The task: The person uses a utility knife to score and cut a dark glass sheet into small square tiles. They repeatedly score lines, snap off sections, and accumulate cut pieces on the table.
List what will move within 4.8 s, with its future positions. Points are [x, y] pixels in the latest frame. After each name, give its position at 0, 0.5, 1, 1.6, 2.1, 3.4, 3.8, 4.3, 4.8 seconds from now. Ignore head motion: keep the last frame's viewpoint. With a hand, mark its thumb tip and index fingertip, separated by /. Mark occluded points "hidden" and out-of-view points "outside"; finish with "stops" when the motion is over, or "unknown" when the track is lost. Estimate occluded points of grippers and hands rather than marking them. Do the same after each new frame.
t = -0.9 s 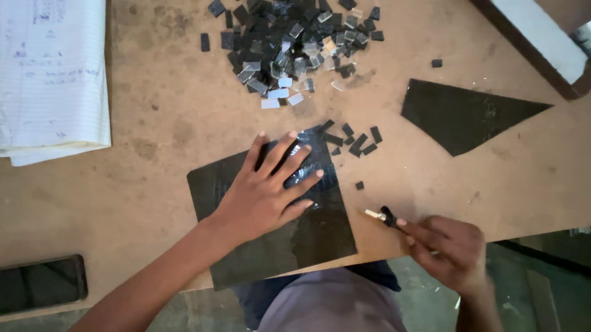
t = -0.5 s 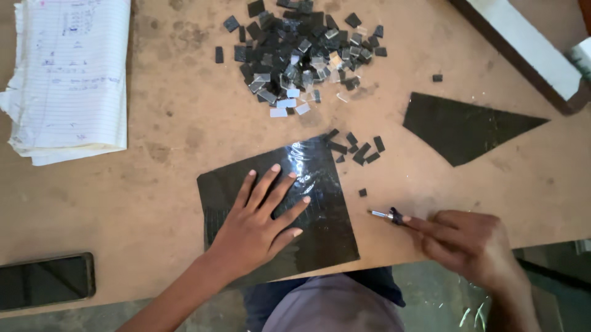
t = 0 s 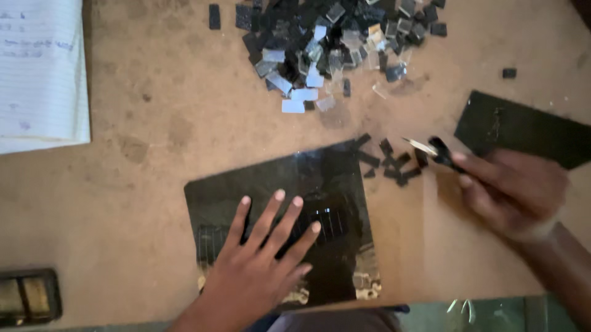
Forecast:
black-handled utility knife: [447, 157] [445, 162] [445, 193] [421, 187] [419, 182] [482, 283] [484, 292] [520, 318] hidden
left hand: [306, 273]/[312, 229] [306, 264]/[313, 223] [310, 264]/[316, 224] [313, 268]/[320, 231] [284, 285]/[250, 308] outside outside [357, 280]/[351, 265] [318, 248]/[307, 246]
right hand: [460, 170]/[460, 152] [457, 173]/[454, 159] [456, 204]/[464, 189] [426, 202]/[433, 172] [420, 193]/[432, 186] [509, 303]/[520, 264] [518, 308]/[523, 266] [479, 297]/[490, 278] [440, 231]/[427, 236]

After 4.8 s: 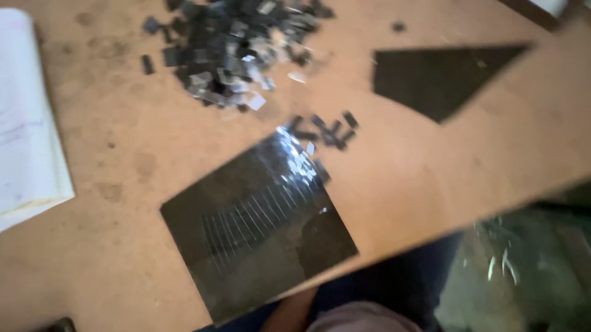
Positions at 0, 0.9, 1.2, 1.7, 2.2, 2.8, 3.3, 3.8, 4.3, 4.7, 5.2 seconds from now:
black-handled utility knife: hidden hidden hidden hidden hidden outside outside [474, 303] [469, 304] [506, 326] outside
green plastic chair: hidden [305, 297] [299, 301] [294, 309] [288, 318] outside outside stops
left hand: [328, 272]/[319, 273] [318, 248]/[311, 263] [327, 255]/[315, 274] [305, 230]/[297, 239] [314, 242]/[302, 233] outside/[319, 330] outside/[325, 309] outside outside/[321, 313] outside outside
right hand: [418, 215]/[410, 224] [314, 211]/[324, 225] [315, 228]/[327, 242] [297, 186]/[317, 206] [342, 277]/[361, 302] outside [482, 324]/outside [455, 287]/[459, 307] [451, 291]/[449, 306] [486, 314]/[476, 328] [508, 326]/outside

